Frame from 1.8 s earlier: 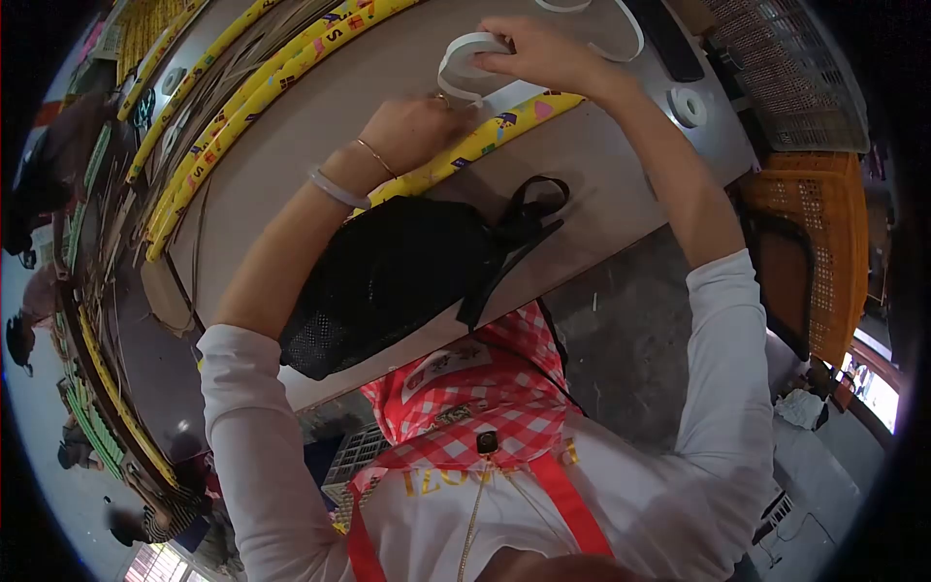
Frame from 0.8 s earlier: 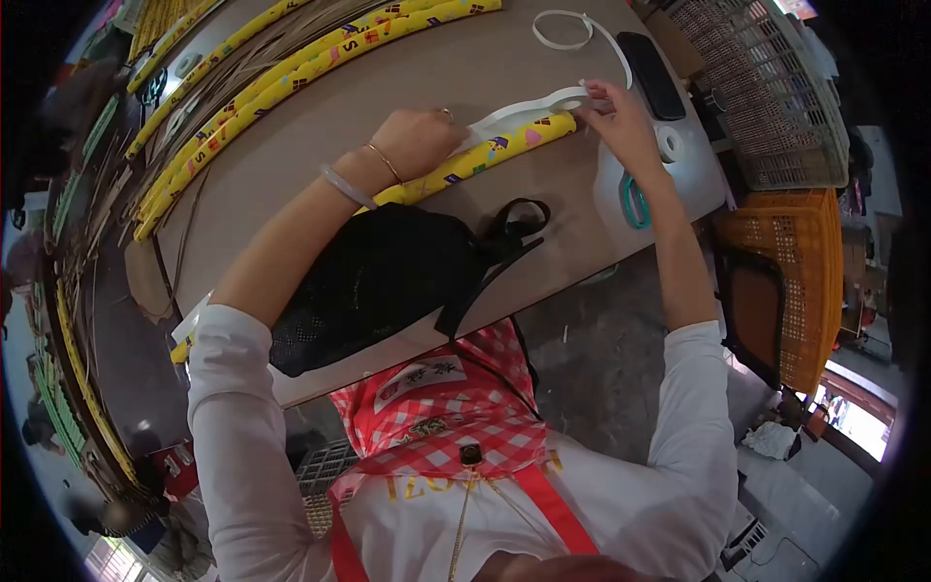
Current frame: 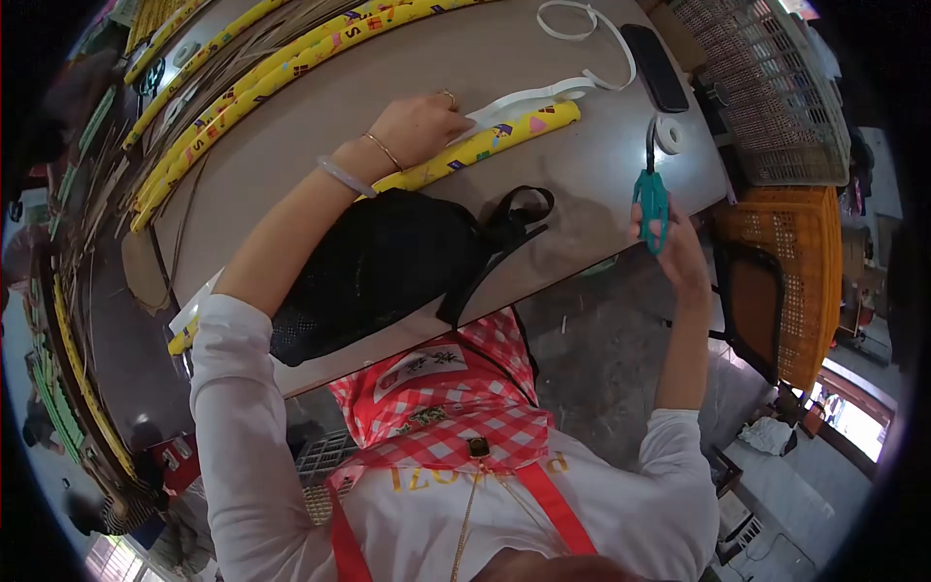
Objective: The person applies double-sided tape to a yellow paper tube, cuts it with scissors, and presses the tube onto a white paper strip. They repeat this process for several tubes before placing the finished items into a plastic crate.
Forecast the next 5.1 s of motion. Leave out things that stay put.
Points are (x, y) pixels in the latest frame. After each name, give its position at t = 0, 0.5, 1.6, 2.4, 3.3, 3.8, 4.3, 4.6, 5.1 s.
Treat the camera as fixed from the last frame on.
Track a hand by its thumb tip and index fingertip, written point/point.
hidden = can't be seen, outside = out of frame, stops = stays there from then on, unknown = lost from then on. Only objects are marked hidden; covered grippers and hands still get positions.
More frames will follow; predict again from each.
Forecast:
yellow patterned paper tube with white flap: (390, 183) (390, 183) (491, 147) (492, 148) (357, 189) stops
white double-sided tape roll: (573, 89) (573, 89) (573, 89) (573, 89) (572, 82) (383, 25) (66, 327) (55, 336) hidden
teal-handled scissors: (650, 192) (556, 138) (512, 132) (506, 138) (577, 201) (619, 165) (612, 158) (616, 148) (614, 149)
left hand: (458, 130)/(467, 125) (459, 141)/(450, 139) (464, 168)/(444, 143) (463, 168)/(448, 135) (568, 101)/(538, 101) (360, 39)/(373, 53) (64, 356)/(77, 332) (121, 270)/(119, 264) (197, 265)/(188, 236)
right hand: (649, 215)/(639, 191) (543, 155)/(600, 161) (514, 147)/(567, 150) (508, 148)/(558, 154) (588, 226)/(603, 207) (621, 179)/(642, 162) (584, 154)/(612, 145) (618, 162)/(642, 158) (664, 170)/(672, 156)

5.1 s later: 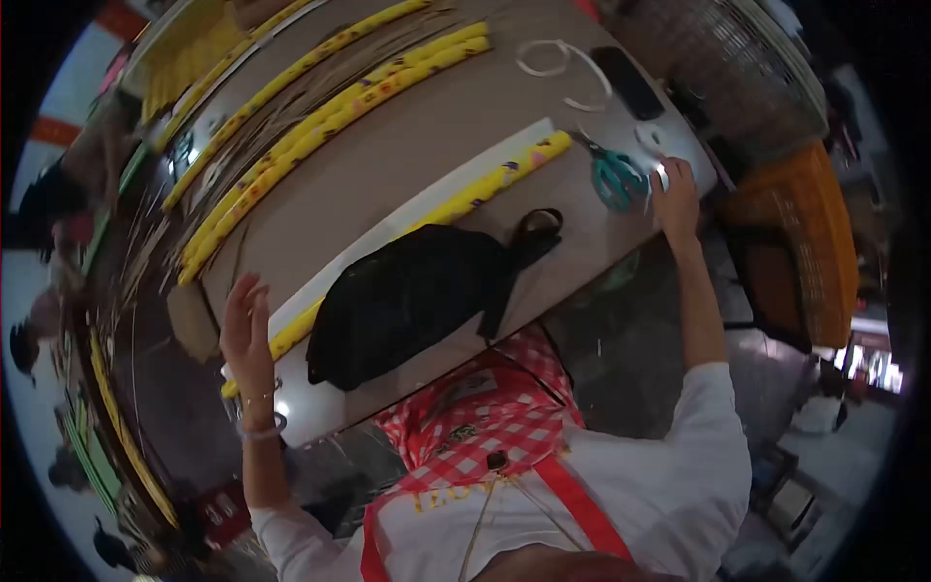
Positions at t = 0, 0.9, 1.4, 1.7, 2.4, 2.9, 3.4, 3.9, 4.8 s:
yellow patterned paper tube with white flap: (396, 233) (396, 233) (396, 233) (396, 233) (396, 233) (435, 247) stops
white double-sided tape roll: (653, 140) (565, 178) (516, 228) (498, 225) (511, 116) (509, 145) stops
left hand: (261, 300)/(250, 276) (469, 226)/(475, 209) (494, 242)/(491, 237) (468, 244)/(454, 238) (472, 164)/(479, 156) (485, 162)/(490, 159) stops
right hand: (653, 171)/(657, 157) (589, 172)/(555, 168) (530, 229)/(539, 225) (510, 216)/(489, 203) (527, 108)/(526, 116) (518, 140)/(523, 146) stops

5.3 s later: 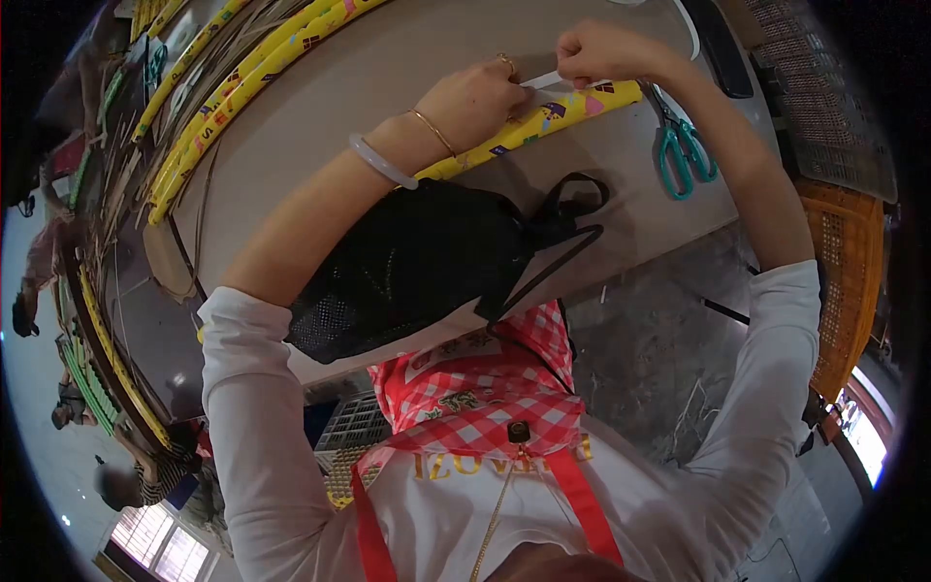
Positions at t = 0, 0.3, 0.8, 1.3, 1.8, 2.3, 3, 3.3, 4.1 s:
white double-sided tape roll: (556, 77) (556, 78) (580, 75) (603, 73) (624, 71) (632, 64) (641, 52) (636, 54) (630, 55)
left hand: (519, 104)/(525, 98) (513, 105)/(522, 98) (506, 105)/(522, 96) (519, 103)/(519, 97) (518, 103)/(526, 89) (513, 96)/(528, 82) (515, 88)/(530, 75) (516, 96)/(529, 80) (517, 94)/(517, 89)
right hand: (563, 73)/(574, 78) (566, 75)/(578, 77) (566, 72)/(578, 77) (554, 72)/(584, 76) (606, 64)/(630, 65) (611, 43)/(635, 44) (635, 65)/(657, 59) (620, 65)/(645, 57) (605, 48)/(637, 37)

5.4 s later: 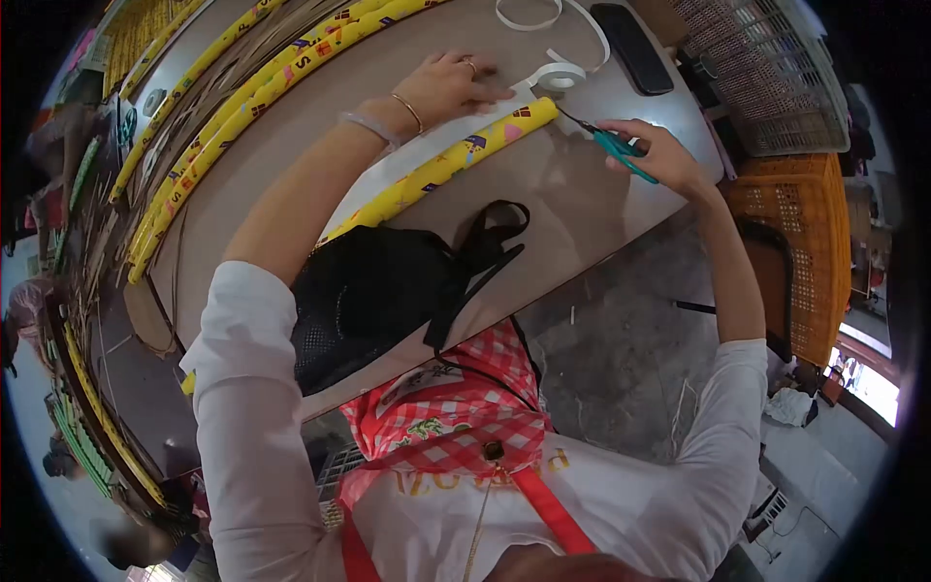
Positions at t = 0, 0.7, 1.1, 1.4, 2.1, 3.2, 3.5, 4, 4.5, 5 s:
yellow patterned paper tube with white flap: (371, 212) (371, 212) (371, 212) (371, 212) (371, 212) (331, 215) (334, 207) (311, 241) (345, 196) (324, 225)
teal-handled scissors: (611, 144) (587, 121) (582, 122) (581, 124) (593, 140) (605, 160) stops
left hand: (482, 108)/(512, 98) (485, 109)/(512, 99) (484, 112)/(511, 99) (486, 111)/(511, 99) (489, 107)/(510, 96) (179, 363)/(173, 349) (181, 351)/(174, 343) (171, 361)/(169, 357) (178, 356)/(177, 354) (188, 354)/(185, 353)
right hand: (606, 164)/(599, 126) (582, 136)/(576, 102) (581, 135)/(570, 103) (582, 133)/(571, 107) (595, 147)/(586, 117) (475, 115)/(480, 105) (486, 113)/(483, 102) (468, 178)/(450, 147) (483, 156)/(454, 123) (175, 352)/(172, 339)

